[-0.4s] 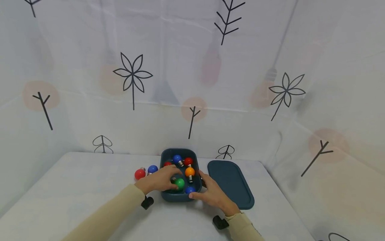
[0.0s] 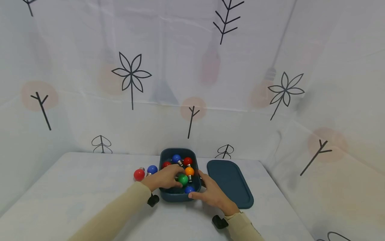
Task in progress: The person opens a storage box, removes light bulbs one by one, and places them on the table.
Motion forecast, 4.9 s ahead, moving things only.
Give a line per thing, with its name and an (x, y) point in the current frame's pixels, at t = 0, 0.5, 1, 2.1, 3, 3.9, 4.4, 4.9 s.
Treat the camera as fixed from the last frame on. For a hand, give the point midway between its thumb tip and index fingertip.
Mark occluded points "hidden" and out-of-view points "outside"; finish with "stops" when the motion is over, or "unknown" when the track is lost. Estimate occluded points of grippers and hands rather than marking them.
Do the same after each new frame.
green light bulb: (182, 179) (183, 180) (183, 180) (166, 168) (140, 163) (130, 167) stops
left hand: (190, 181) (192, 183) (192, 182) (174, 168) (148, 165) (138, 169) stops

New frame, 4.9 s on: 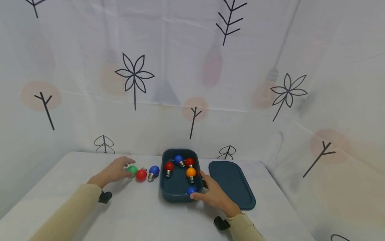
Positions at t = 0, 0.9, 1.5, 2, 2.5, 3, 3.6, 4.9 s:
green light bulb: (132, 171) (128, 174) (126, 177) stops
blue light bulb: (191, 191) (191, 191) (191, 191) (191, 191) (191, 191) (193, 188) (192, 186) (189, 176)
left hand: (139, 170) (154, 172) (177, 173) (191, 180) (198, 185) (199, 185) (199, 187) (196, 176)

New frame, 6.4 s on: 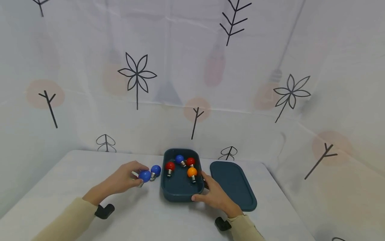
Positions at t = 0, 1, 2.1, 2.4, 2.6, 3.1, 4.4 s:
blue light bulb: (144, 177) (116, 175) stops
left hand: (150, 177) (122, 176) (120, 172) (120, 172) (119, 170) (130, 168) (181, 167)

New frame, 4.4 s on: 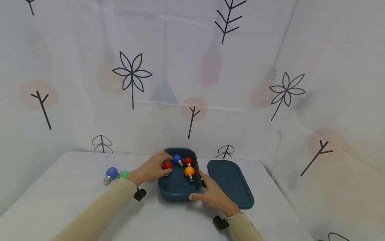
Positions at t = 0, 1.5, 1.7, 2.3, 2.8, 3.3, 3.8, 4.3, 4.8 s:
red light bulb: (168, 167) (177, 171) (177, 171) (172, 162) (158, 163) (151, 174) (149, 182) stops
left hand: (178, 166) (186, 173) (186, 173) (181, 163) (167, 164) (159, 174) (157, 182) stops

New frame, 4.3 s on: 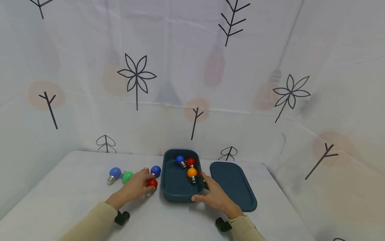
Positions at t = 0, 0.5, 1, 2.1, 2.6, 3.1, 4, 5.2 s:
left hand: (159, 184) (159, 183) (157, 182) (173, 173) (187, 170) (195, 172) (196, 174) (201, 170)

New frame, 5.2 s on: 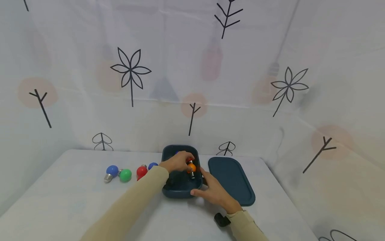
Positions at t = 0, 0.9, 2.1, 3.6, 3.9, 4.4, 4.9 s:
orange light bulb: (191, 169) (191, 169) (178, 163) (133, 177) (132, 179) stops
left hand: (199, 166) (199, 169) (186, 163) (141, 177) (139, 180) stops

